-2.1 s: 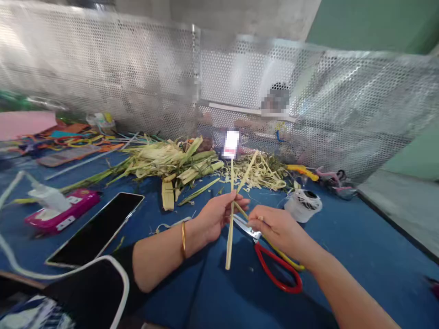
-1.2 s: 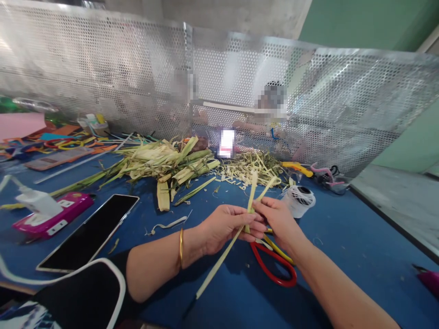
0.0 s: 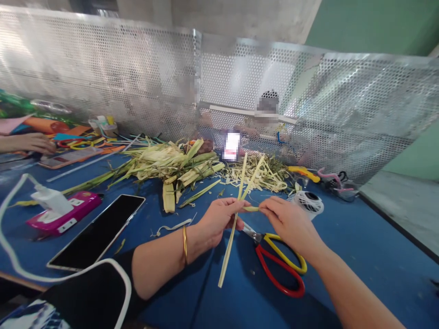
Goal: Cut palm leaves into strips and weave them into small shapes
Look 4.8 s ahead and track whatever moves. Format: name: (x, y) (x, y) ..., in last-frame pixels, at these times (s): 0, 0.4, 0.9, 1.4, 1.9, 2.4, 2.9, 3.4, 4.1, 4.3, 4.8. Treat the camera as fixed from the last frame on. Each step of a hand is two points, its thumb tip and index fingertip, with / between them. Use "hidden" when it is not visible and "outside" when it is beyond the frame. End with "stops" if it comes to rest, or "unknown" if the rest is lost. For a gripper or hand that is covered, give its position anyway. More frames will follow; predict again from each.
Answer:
interwoven pale green palm leaf strips: (239, 207) (239, 207) (248, 214) (248, 213) (251, 219) (238, 213) (254, 224) (244, 220) (233, 205) (240, 210) (244, 209)
left hand: (245, 202)/(250, 206) (245, 200)/(250, 204) (253, 209)/(260, 218) (255, 210)/(259, 212) (259, 218)/(261, 224) (245, 207)/(251, 209) (261, 228)/(265, 233) (247, 213)/(255, 226) (236, 196)/(244, 202) (245, 203)/(251, 212) (248, 197)/(254, 208)
right hand: (263, 209)/(259, 215) (255, 217)/(251, 223) (255, 204)/(255, 212) (256, 203)/(262, 215) (258, 201)/(266, 216) (234, 244)/(227, 238) (258, 204)/(257, 200) (250, 229)/(247, 229) (237, 234)/(238, 233) (234, 236)/(226, 229) (255, 204)/(256, 210)

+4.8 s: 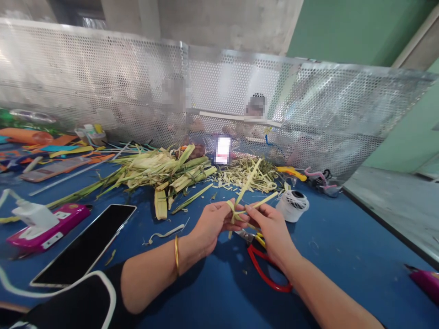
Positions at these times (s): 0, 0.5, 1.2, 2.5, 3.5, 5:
interwoven pale green palm leaf strips: (235, 211) (233, 210) (242, 220) (235, 206) (243, 210) (256, 237)
left hand: (238, 199)/(244, 210) (234, 201)/(243, 208) (248, 219)/(250, 231) (240, 208)/(240, 211) (248, 213)/(243, 216) (257, 249)/(257, 252)
right hand: (245, 205)/(246, 211) (242, 207)/(246, 219) (249, 208)/(244, 214) (248, 208)/(246, 203) (253, 217)/(262, 236) (262, 194)/(262, 203)

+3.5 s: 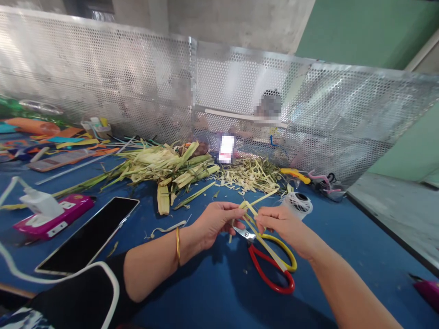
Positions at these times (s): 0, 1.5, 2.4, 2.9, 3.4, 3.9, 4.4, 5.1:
interwoven pale green palm leaf strips: (246, 209) (258, 237) (242, 214) (237, 207) (237, 208) (235, 206) (235, 206) (245, 218)
left hand: (251, 212)/(246, 216) (260, 248)/(259, 252) (249, 219)/(244, 224) (245, 212)/(237, 215) (245, 212)/(244, 219) (244, 207)/(243, 213) (241, 205)/(239, 211) (250, 217)/(247, 226)
right hand: (256, 217)/(264, 236) (266, 194)/(266, 203) (255, 213)/(252, 222) (231, 234)/(223, 226) (232, 240)/(230, 244) (228, 245)/(222, 239) (249, 215)/(250, 227) (248, 207)/(252, 217)

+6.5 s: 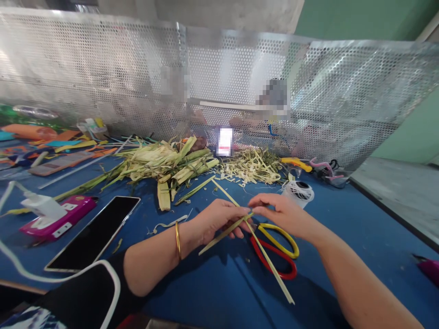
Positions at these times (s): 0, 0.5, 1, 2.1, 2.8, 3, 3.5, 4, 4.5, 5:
interwoven pale green palm leaf strips: (246, 218) (244, 212) (238, 198) (231, 195) (236, 199) (237, 201) (250, 193) (243, 204) (239, 211) (235, 199)
left hand: (253, 212)/(251, 226) (251, 209)/(249, 219) (247, 204)/(248, 203) (238, 195)/(236, 199) (237, 190)/(241, 200) (241, 198)/(241, 204) (234, 193)/(240, 192) (246, 201)/(250, 206) (244, 205)/(250, 211) (239, 196)/(245, 198)
right hand: (252, 209)/(248, 212) (259, 199)/(254, 201) (234, 216)/(238, 230) (242, 209)/(244, 214) (249, 204)/(245, 209) (249, 204)/(245, 208) (258, 195)/(254, 197) (254, 200)/(251, 206) (252, 202)/(248, 207) (244, 204)/(242, 210)

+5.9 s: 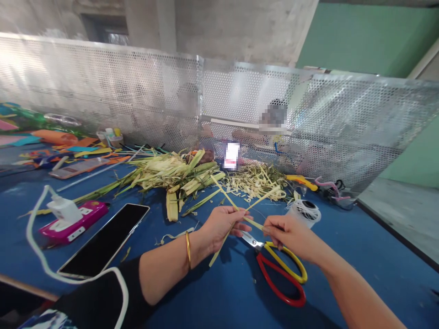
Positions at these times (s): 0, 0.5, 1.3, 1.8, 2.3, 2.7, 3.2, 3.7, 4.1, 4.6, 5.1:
interwoven pale green palm leaf strips: (241, 216) (255, 246) (233, 211) (239, 216) (246, 221) (250, 221) (236, 211) (250, 218) (252, 221) (239, 210) (237, 212)
left hand: (247, 210)/(250, 215) (269, 245)/(265, 263) (232, 202)/(243, 208) (246, 206)/(251, 218) (251, 207)/(256, 223) (252, 223)/(254, 224) (247, 209)/(245, 215) (263, 222)/(258, 233) (265, 232)/(258, 232) (246, 210)/(245, 215) (249, 213)/(246, 217)
right hand: (262, 227)/(268, 240) (255, 219)/(255, 227) (245, 235)/(240, 231) (247, 234)/(238, 234) (259, 216)/(258, 221) (255, 216)/(256, 222) (255, 221)/(252, 224) (261, 218)/(256, 221) (257, 220)/(262, 231) (266, 215)/(264, 213) (249, 231)/(250, 241)

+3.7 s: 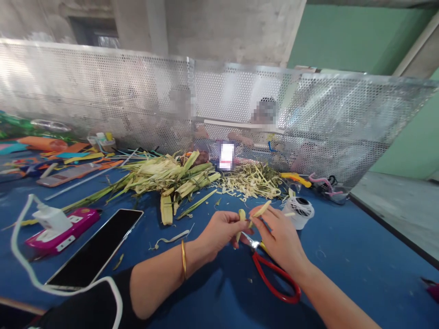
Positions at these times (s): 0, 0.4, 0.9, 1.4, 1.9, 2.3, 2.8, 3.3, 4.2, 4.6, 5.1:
interwoven pale green palm leaf strips: (244, 218) (247, 220) (233, 211) (232, 213) (241, 219) (242, 219) (244, 223) (244, 231) (256, 245) (244, 221) (239, 218)
left hand: (256, 221)/(252, 232) (259, 231)/(252, 232) (240, 210)/(239, 215) (243, 213)/(241, 217) (251, 221)/(250, 227) (254, 223)/(251, 233) (251, 228)/(251, 240) (246, 236)/(245, 249) (266, 261)/(256, 272) (255, 230)/(250, 236) (251, 227)/(242, 233)
right hand: (255, 217)/(250, 221) (252, 220)/(256, 231) (260, 214)/(258, 212) (244, 231)/(245, 241) (268, 208)/(262, 209) (258, 224)/(269, 239) (255, 225)/(263, 241) (252, 225)/(250, 219) (259, 208)/(262, 218) (255, 212)/(254, 217) (243, 238)/(234, 240)

